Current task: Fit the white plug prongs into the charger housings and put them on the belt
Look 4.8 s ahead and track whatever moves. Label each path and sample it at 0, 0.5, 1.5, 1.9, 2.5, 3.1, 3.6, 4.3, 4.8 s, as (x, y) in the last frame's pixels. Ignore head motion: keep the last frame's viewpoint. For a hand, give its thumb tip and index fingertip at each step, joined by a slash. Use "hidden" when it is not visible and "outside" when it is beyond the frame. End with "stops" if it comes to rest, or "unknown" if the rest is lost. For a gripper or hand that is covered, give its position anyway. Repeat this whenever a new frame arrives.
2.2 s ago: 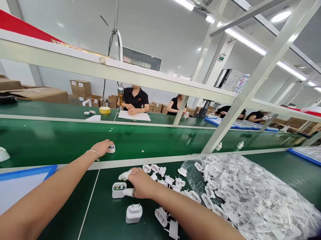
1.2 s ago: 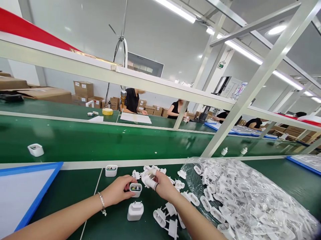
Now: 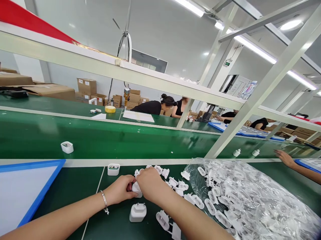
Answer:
white charger housing: (137, 190) (134, 162) (206, 152) stops
white charger housing: (113, 169) (113, 169) (135, 190) (135, 188) (135, 186) (100, 147) (160, 149) stops
white charger housing: (67, 147) (67, 147) (67, 147) (67, 147) (67, 147) (67, 147) (141, 149) (146, 189) (145, 188)
white plug prong cap: (136, 186) (134, 157) hidden hidden hidden hidden hidden hidden hidden
white plug prong cap: hidden (163, 181) (150, 176) (139, 179) (135, 183) (98, 143) hidden hidden hidden
white plug prong cap: hidden hidden hidden hidden hidden (165, 185) (162, 180) (146, 183) (143, 185)
left hand: (136, 196)/(134, 190) (133, 165)/(131, 165) (134, 197)/(137, 188) (139, 194)/(134, 187) (138, 194)/(133, 190) (101, 146)/(98, 143) (132, 152)/(135, 151) (141, 196)/(141, 187) (143, 196)/(139, 190)
right hand: (143, 194)/(139, 186) (160, 200)/(160, 193) (144, 181)/(149, 181) (147, 187)/(143, 181) (142, 193)/(138, 187) (171, 189)/(166, 186) (157, 182)/(160, 180) (145, 185)/(146, 183) (151, 195)/(147, 189)

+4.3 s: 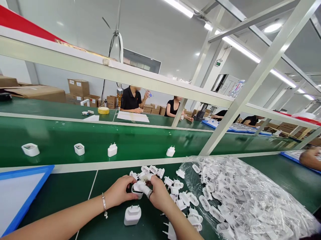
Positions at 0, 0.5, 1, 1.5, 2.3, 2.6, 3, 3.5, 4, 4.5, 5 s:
white charger housing: (137, 192) (137, 190) (100, 158) (186, 151) stops
white charger housing: (79, 149) (79, 149) (79, 149) (79, 149) (138, 191) (138, 190) (137, 190) (134, 192) (120, 171) (135, 193) (106, 151)
white plug prong cap: (140, 185) (138, 187) (101, 153) hidden hidden hidden hidden hidden hidden hidden hidden
white plug prong cap: hidden hidden (168, 181) (161, 173) (141, 184) (138, 185) (138, 187) (134, 186) (120, 166) (135, 189) (106, 147)
left hand: (136, 198)/(136, 189) (138, 198)/(134, 193) (100, 163)/(100, 160) (105, 151)/(110, 143) (137, 197)/(135, 191) (141, 199)/(135, 193) (139, 198)/(134, 192) (131, 191)/(128, 189) (119, 174)/(115, 172) (133, 200)/(130, 199) (105, 150)/(104, 151)
right hand: (140, 187)/(141, 185) (146, 196)/(143, 191) (172, 186)/(166, 180) (164, 171)/(160, 170) (138, 185)/(141, 185) (139, 191)/(140, 189) (144, 190)/(142, 188) (150, 186)/(146, 180) (160, 184)/(155, 178) (143, 197)/(138, 193) (167, 189)/(162, 186)

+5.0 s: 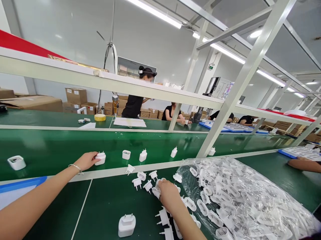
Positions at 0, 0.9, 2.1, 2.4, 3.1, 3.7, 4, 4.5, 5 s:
white charger housing: (100, 159) (173, 156) stops
white charger housing: (126, 155) (133, 195) (118, 162) (111, 158) (124, 157) stops
white charger housing: (17, 163) (17, 163) (17, 163) (17, 163) (123, 194) (125, 200) (124, 200) (108, 162) (110, 161)
white plug prong cap: (157, 191) (149, 186) (119, 157) (112, 154) hidden hidden hidden hidden hidden
white plug prong cap: hidden hidden hidden (157, 188) (149, 182) (133, 195) (131, 198) (111, 157) hidden
left hand: (100, 158)/(99, 159) (128, 198)/(133, 190) (116, 164)/(117, 160) (109, 156)/(108, 153) (122, 198)/(126, 192) (130, 210)/(128, 203) (129, 210)/(129, 204) (111, 166)/(111, 163) (121, 234)/(126, 208)
right hand: (164, 195)/(159, 192) (145, 188)/(146, 188) (158, 190)/(152, 183) (162, 191)/(154, 183) (148, 180)/(148, 181) (133, 200)/(133, 196) (139, 203)/(138, 200) (138, 200)/(133, 192) (133, 232)/(128, 223)

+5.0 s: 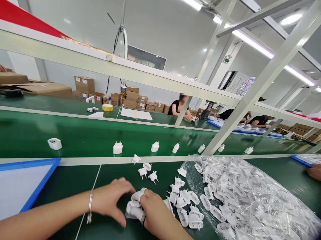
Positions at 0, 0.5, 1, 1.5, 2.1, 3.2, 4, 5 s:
white charger housing: (131, 210) (132, 211) (135, 199) (134, 198) (134, 196) (134, 185) hidden (144, 146)
white charger housing: (54, 143) (54, 143) (54, 143) (54, 143) (54, 143) (54, 143) (54, 143) (135, 193)
white plug prong cap: hidden hidden hidden hidden hidden hidden (160, 173) (141, 184)
left hand: (127, 216)/(132, 194) (132, 219)/(131, 218) (135, 205)/(140, 198) (134, 206)/(132, 201) (134, 206)/(131, 203) (133, 176)/(132, 189) unknown
right hand: (138, 216)/(134, 207) (137, 202)/(135, 200) (145, 189)/(145, 184) (142, 200)/(139, 196) (145, 202)/(139, 197) (161, 189)/(156, 184) (162, 179)/(157, 168) (139, 185)/(141, 183)

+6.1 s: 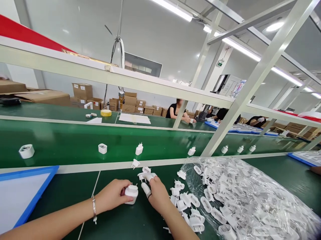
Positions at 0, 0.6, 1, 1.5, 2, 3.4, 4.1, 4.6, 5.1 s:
white charger housing: (131, 195) (130, 199) (130, 198) (128, 188) (170, 150) stops
white charger housing: (102, 149) (102, 149) (102, 149) (102, 149) (102, 149) (131, 200) (134, 195) (134, 202) (103, 150)
white plug prong cap: (132, 189) (132, 195) (133, 191) (130, 182) hidden hidden hidden hidden hidden
white plug prong cap: hidden hidden hidden (141, 177) (152, 187) (137, 196) (136, 196) (137, 195) (102, 146)
white plug prong cap: hidden hidden hidden hidden (150, 175) (150, 174) (150, 174) (147, 173) (153, 183)
left hand: (133, 204)/(129, 201) (134, 204)/(128, 204) (133, 205)/(128, 204) (128, 188)/(129, 187) (122, 145)/(117, 136) (133, 210)/(133, 200) (135, 207)/(134, 201) (134, 206)/(134, 200) (104, 150)/(99, 148)
right hand: (146, 188)/(143, 182) (141, 201)/(136, 203) (136, 202)/(134, 199) (146, 185)/(140, 182) (156, 176)/(149, 180) (145, 201)/(141, 197) (144, 205)/(139, 202) (148, 183)/(144, 177) (148, 192)/(152, 194)

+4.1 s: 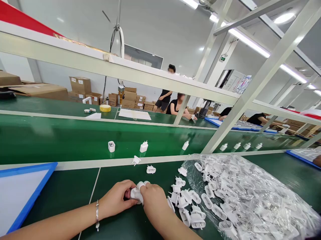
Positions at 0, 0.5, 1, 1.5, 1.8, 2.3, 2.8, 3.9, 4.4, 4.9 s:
white charger housing: (135, 195) (136, 204) (102, 146) (120, 147) stops
white charger housing: (111, 146) (111, 146) (111, 146) (137, 146) (139, 183) (134, 197) (134, 193) (120, 187) (117, 184) (123, 202)
white plug prong cap: (136, 191) (137, 191) (101, 142) hidden hidden hidden hidden hidden hidden hidden
white plug prong cap: (151, 169) (147, 170) (153, 179) (153, 184) (150, 184) (135, 189) (135, 189) (126, 177) (123, 178) (129, 176)
left hand: (135, 203)/(134, 197) (135, 202)/(135, 196) (103, 146)/(99, 144) (131, 147)/(135, 147) (127, 182)/(133, 178) (132, 200)/(128, 197) (132, 201)/(130, 199) (123, 185)/(122, 183) (124, 184)/(123, 183) (130, 184)/(126, 188)
right hand: (144, 201)/(139, 197) (148, 179)/(145, 174) (149, 188)/(153, 189) (145, 189)/(149, 181) (147, 183)/(149, 179) (139, 195)/(134, 190) (141, 199)/(137, 196) (130, 182)/(127, 178) unknown

